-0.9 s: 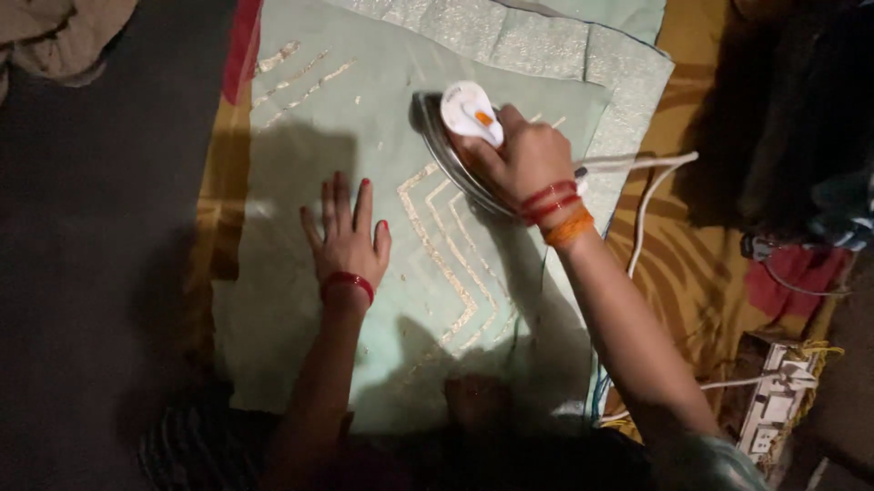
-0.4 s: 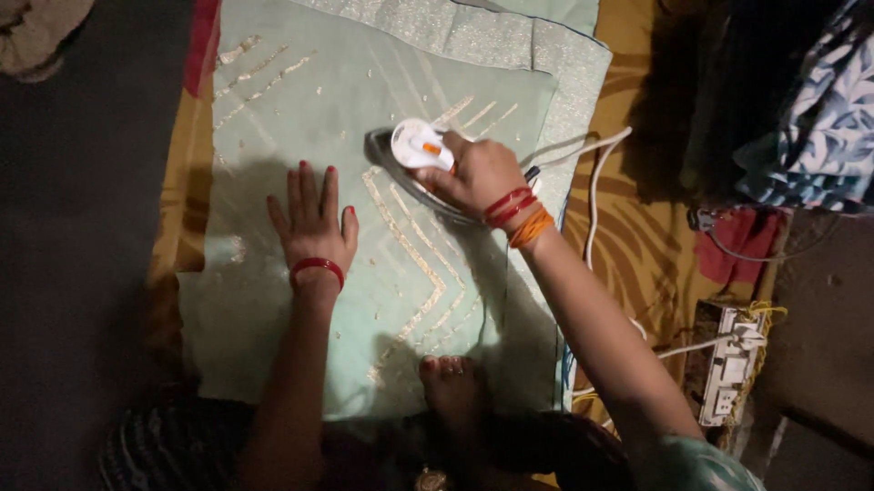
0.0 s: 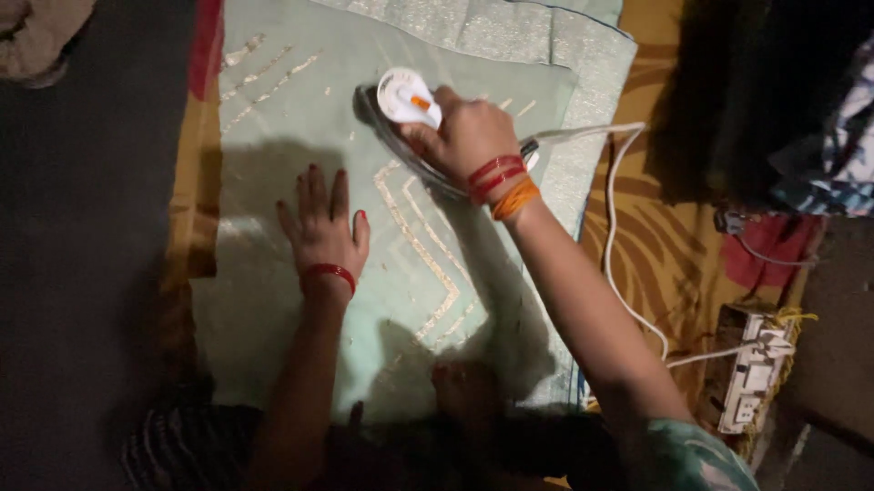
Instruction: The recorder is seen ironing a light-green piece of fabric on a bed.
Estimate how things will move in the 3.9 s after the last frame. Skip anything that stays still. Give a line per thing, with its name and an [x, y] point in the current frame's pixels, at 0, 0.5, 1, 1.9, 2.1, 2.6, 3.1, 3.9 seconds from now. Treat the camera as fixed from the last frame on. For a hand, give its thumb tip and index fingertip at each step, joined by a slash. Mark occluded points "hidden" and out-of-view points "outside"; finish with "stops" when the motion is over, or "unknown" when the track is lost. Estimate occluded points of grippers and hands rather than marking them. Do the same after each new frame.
orange and white electric iron: [434, 136] [436, 154] [413, 132] [394, 167] [362, 117] [377, 189] [286, 141] [374, 124]
left hand: [359, 211]/[337, 168] [359, 213]/[340, 171] [358, 211]/[336, 169] [291, 211]/[255, 171] [292, 211]/[255, 171] [293, 218]/[259, 177] [291, 214]/[252, 173] [290, 212]/[250, 172]
right hand: [402, 127]/[435, 102] [406, 155]/[439, 130] [378, 131]/[415, 107] [362, 177]/[394, 142] [328, 119]/[368, 94] [353, 209]/[362, 157] [246, 145]/[268, 97] [366, 118]/[390, 98]

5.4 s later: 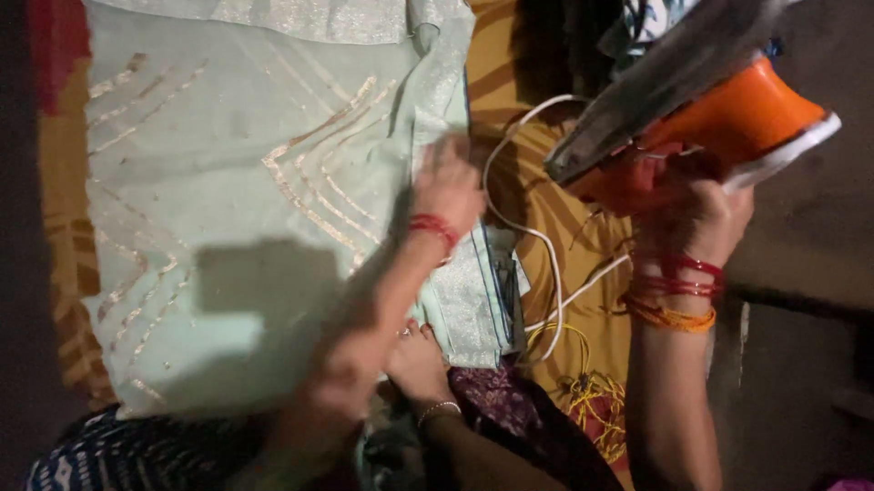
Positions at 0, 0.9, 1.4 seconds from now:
orange and white electric iron: [696, 116] [568, 149] [575, 190]
left hand: [480, 194]/[465, 176] [406, 213]/[412, 197] [213, 199]/[179, 159]
right hand: [686, 182]/[700, 141] [566, 180]/[571, 161] [556, 212]/[565, 203]

